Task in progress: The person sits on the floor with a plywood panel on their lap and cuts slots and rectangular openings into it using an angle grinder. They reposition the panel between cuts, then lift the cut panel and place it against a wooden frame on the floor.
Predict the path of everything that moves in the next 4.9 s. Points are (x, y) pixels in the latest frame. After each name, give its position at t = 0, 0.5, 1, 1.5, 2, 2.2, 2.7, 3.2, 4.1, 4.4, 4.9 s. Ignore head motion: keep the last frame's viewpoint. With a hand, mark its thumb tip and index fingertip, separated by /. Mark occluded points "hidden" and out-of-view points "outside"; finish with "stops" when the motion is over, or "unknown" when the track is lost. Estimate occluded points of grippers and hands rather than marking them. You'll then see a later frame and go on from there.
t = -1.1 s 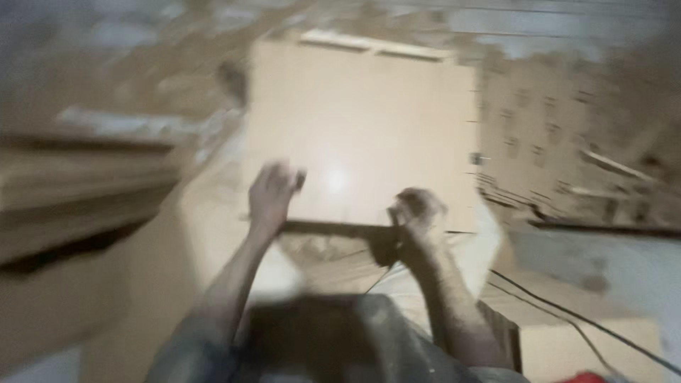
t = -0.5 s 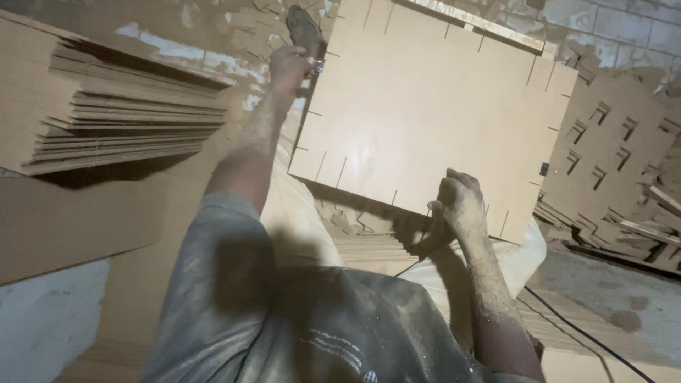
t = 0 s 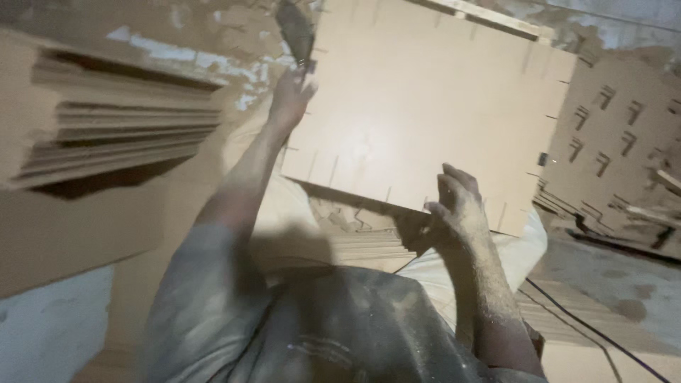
plywood panel with marked edges: (426, 112) (421, 113) (430, 118) (425, 126) (423, 124) (418, 120) (433, 116) (433, 116) (433, 116) (433, 116) (426, 115)
red angle grinder: outside outside outside outside outside outside outside outside (588, 256) (598, 252) (604, 181)
left hand: (323, 73)/(313, 57) (315, 179)/(305, 156) (318, 186)/(307, 171) (319, 192)/(306, 179) (322, 199)/(315, 172) (336, 198)/(324, 159) (449, 320)/(452, 307) outside/(477, 381) (527, 306)/(551, 275) (477, 216)/(504, 197) (456, 236)/(493, 195)
right hand: (428, 206)/(442, 176) (509, 238)/(523, 224) (515, 242)/(530, 227) (514, 242)/(534, 225) (510, 253)/(547, 235) (542, 313)/(587, 316) outside outside (554, 258)/(571, 245) (568, 257)/(585, 243) (577, 190)/(591, 174)

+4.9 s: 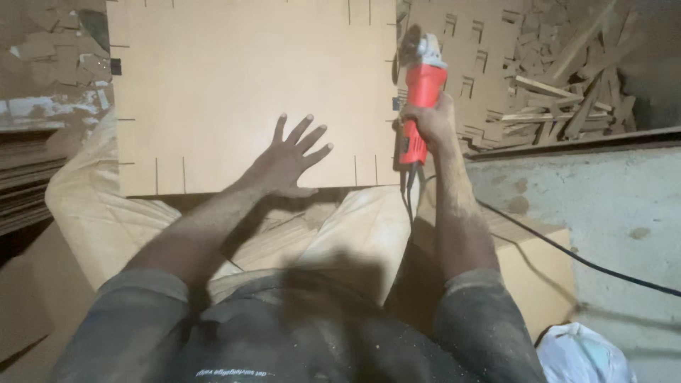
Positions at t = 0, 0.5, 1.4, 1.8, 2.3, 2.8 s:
red angle grinder: (421, 94) (407, 60) (407, 58) (407, 72) (426, 117) (416, 144)
left hand: (317, 194)/(335, 142) (320, 192)/(333, 139) (321, 192)/(335, 138) (321, 193)/(336, 138) (324, 183)/(337, 129) (327, 183)/(336, 128)
right hand: (403, 110)/(410, 91) (388, 78)/(402, 51) (387, 80)/(397, 60) (391, 90)/(397, 74) (412, 133)/(419, 111) (399, 163)/(409, 145)

